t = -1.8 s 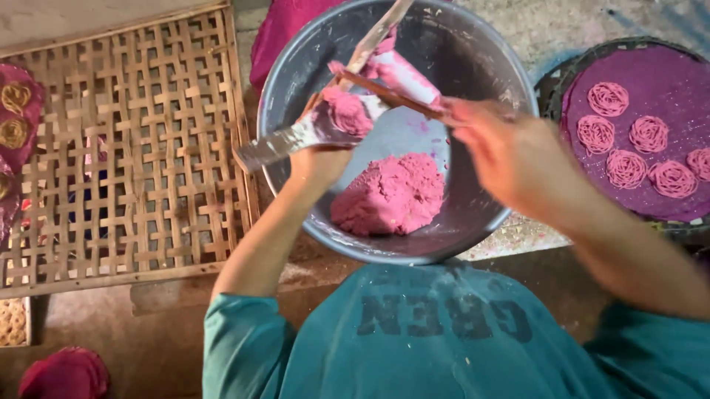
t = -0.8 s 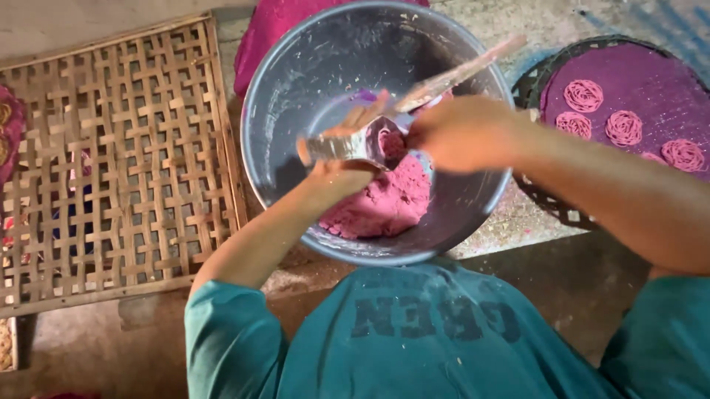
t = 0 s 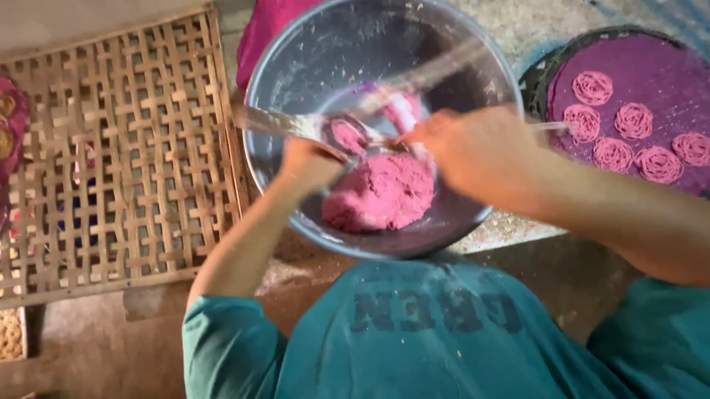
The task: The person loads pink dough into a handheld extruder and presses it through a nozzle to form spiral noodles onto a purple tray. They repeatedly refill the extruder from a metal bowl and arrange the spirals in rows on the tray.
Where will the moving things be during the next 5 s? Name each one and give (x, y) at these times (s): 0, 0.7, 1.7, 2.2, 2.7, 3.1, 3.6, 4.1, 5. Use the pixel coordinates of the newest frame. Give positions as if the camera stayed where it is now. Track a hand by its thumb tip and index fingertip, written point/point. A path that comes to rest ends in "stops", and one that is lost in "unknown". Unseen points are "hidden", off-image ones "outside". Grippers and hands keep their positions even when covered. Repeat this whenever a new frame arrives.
wooden dough press: (357, 126) (546, 157) outside outside outside outside outside outside outside
long thin knife: (466, 135) (360, 173) stops
round basket tray with purple liner: (632, 120) (632, 120) (632, 120) (597, 129) (588, 130) (689, 104) stops
left hand: (343, 136)/(345, 119) (482, 192)/(492, 160) outside (550, 162)/(528, 133) (551, 63)/(558, 39) (699, 45)/outside (686, 53)/(702, 53) (681, 41)/(693, 51) (690, 41)/outside
right hand: (446, 161)/(430, 151) outside/(670, 48) outside outside outside outside outside outside outside

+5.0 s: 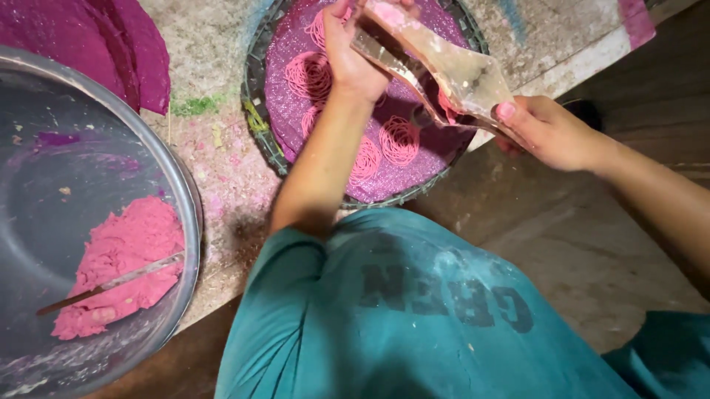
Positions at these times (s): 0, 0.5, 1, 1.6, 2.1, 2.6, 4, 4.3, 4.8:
wooden dough press: (449, 83) (456, 71) (453, 84) (436, 45) (438, 35) (464, 33) (466, 12) stops
left hand: outside/(382, 13) (390, 111)/(396, 86) outside outside outside outside outside outside outside
right hand: (501, 107)/(506, 144) (497, 104)/(493, 132) (504, 90)/(489, 136) (495, 65)/(494, 101) (500, 57)/(501, 96) (520, 52)/(521, 84) (510, 19)/(509, 47) (517, 22)/(517, 61) (514, 26)/(514, 64)

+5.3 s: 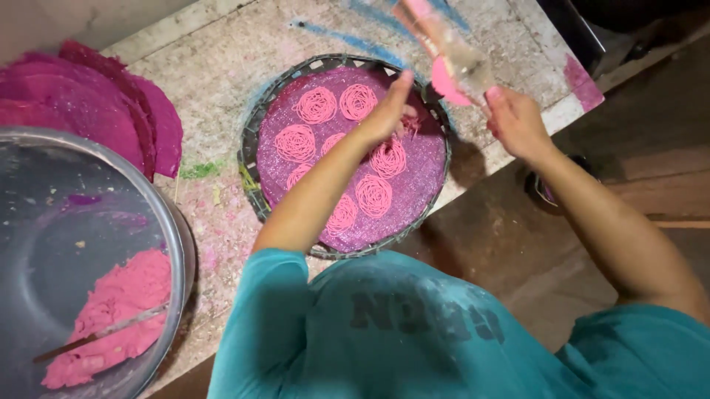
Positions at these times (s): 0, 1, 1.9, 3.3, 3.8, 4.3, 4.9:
wooden dough press: (455, 64) (380, 210) (322, 195) (112, 221) (103, 214) (116, 216) outside
misshapen pink noodle spiral: (408, 122) (389, 144) (389, 144) (417, 130) (418, 124) (420, 136) (108, 279)
left hand: (407, 75)/(412, 98) (332, 217)/(330, 204) (304, 251)/(322, 238) (148, 246)/(152, 222) (139, 237)/(142, 211) (149, 235)/(148, 206) outside
right hand: (494, 91)/(489, 117) (522, 257)/(504, 229) (384, 132)/(381, 113) (414, 132)/(405, 120) (422, 128)/(415, 121) (429, 132)/(419, 133) (127, 317)/(102, 290)

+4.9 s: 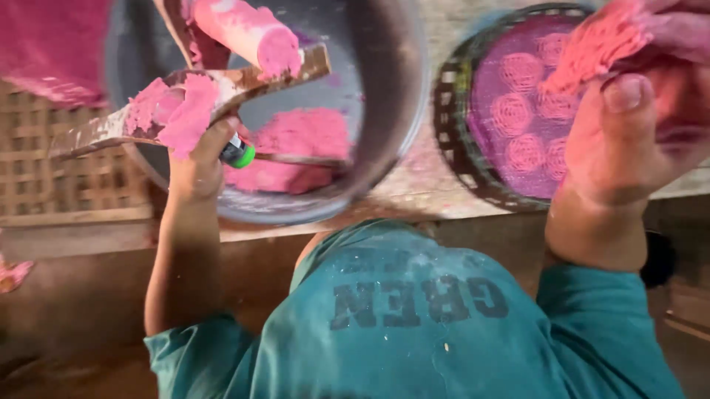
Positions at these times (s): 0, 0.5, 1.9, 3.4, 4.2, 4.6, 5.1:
wooden dough press: (194, 94) (159, 83) (176, 89) (207, 99) (231, 78) (221, 66) (185, 20)
long thin knife: (291, 160) (291, 160) (314, 79) hidden (327, 90) (301, 114) (254, 66)
pink dough mound: (291, 150) (291, 150) (291, 150) (301, 136) (287, 155) stops
left hand: (231, 125)/(235, 108) (182, 122)/(163, 95) (196, 111)/(168, 68) (223, 130)/(215, 113) (233, 128)/(231, 52) (238, 99)/(247, 62) (219, 61)/(224, 46)
right hand: (591, 84)/(606, 49) (275, 130)/(268, 120) (280, 122)/(277, 108) (265, 174)/(264, 142) (304, 112)/(306, 97) (296, 127)/(292, 103) (298, 106)/(302, 82)

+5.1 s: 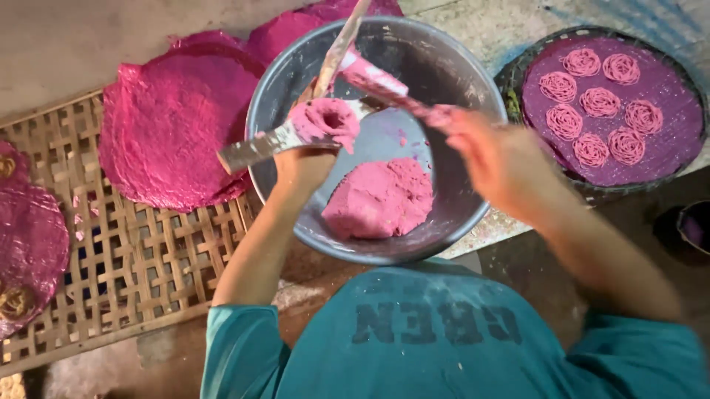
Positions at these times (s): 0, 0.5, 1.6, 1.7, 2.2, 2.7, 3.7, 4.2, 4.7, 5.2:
wooden dough press: (325, 113) (346, 110) (350, 161) (341, 151) (348, 151) (323, 110) (610, 224) (709, 104) outside outside
long thin knife: (427, 113) (406, 123) (431, 150) (449, 140) (449, 147) (378, 161) (373, 196) stops
round basket tray with purple liner: (605, 109) (605, 109) (605, 109) (605, 109) (605, 109) (605, 109) (605, 109) (605, 109) (597, 87) (614, 72)
left hand: (353, 134)/(356, 121) (356, 122)/(333, 71) (345, 166)/(354, 147) (341, 173)/(345, 152) (344, 157)/(356, 142) (327, 123)/(287, 77) (602, 238)/(612, 197) (627, 143)/(627, 91) (500, 153)/(483, 142) (535, 37)/(522, 29)
right hand: (449, 135)/(448, 117) (417, 150)/(407, 126) (391, 172)/(386, 160) (411, 161)/(406, 149) (413, 165)/(412, 159) (396, 182)/(389, 162) (672, 250)/outside outside outside outside

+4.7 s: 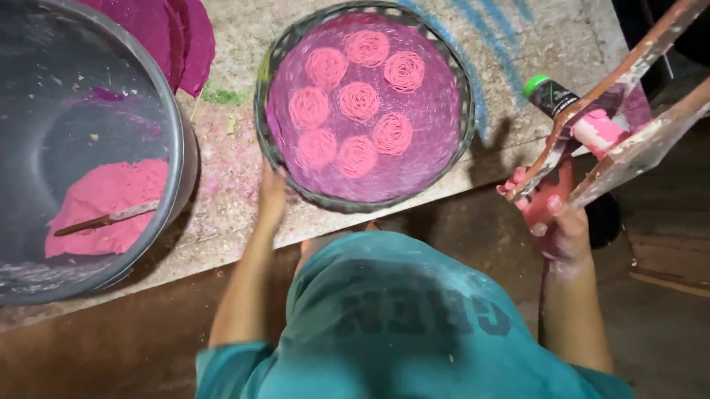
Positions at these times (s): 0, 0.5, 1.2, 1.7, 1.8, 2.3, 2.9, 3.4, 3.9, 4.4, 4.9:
wooden dough press: (593, 133) (463, 125) (422, 134) (427, 133) (437, 125) (446, 116) (459, 107) (366, 131) (328, 110) (330, 107) (333, 102)
round basket tray with purple liner: (364, 106) (374, 96) stops
left hand: (284, 167)/(272, 150) (301, 35)/(296, 20) (353, 51)/(370, 55) (351, 45)/(371, 52) (360, 39)/(381, 49) (370, 35)/(391, 49) (400, 119)/(404, 108) (260, 56)/(293, 65) (220, 59)/(250, 75) (219, 49)/(248, 68) (228, 49)/(257, 58)
right hand: (554, 201)/(552, 140) (512, 164)/(459, 150) (466, 156)/(453, 199) (472, 155)/(465, 199) (477, 149)/(477, 191) (484, 147)/(487, 187) (490, 141)/(482, 172) (417, 136)/(411, 179) (371, 120)/(389, 150) (378, 111)/(399, 144) (381, 108)/(399, 132)

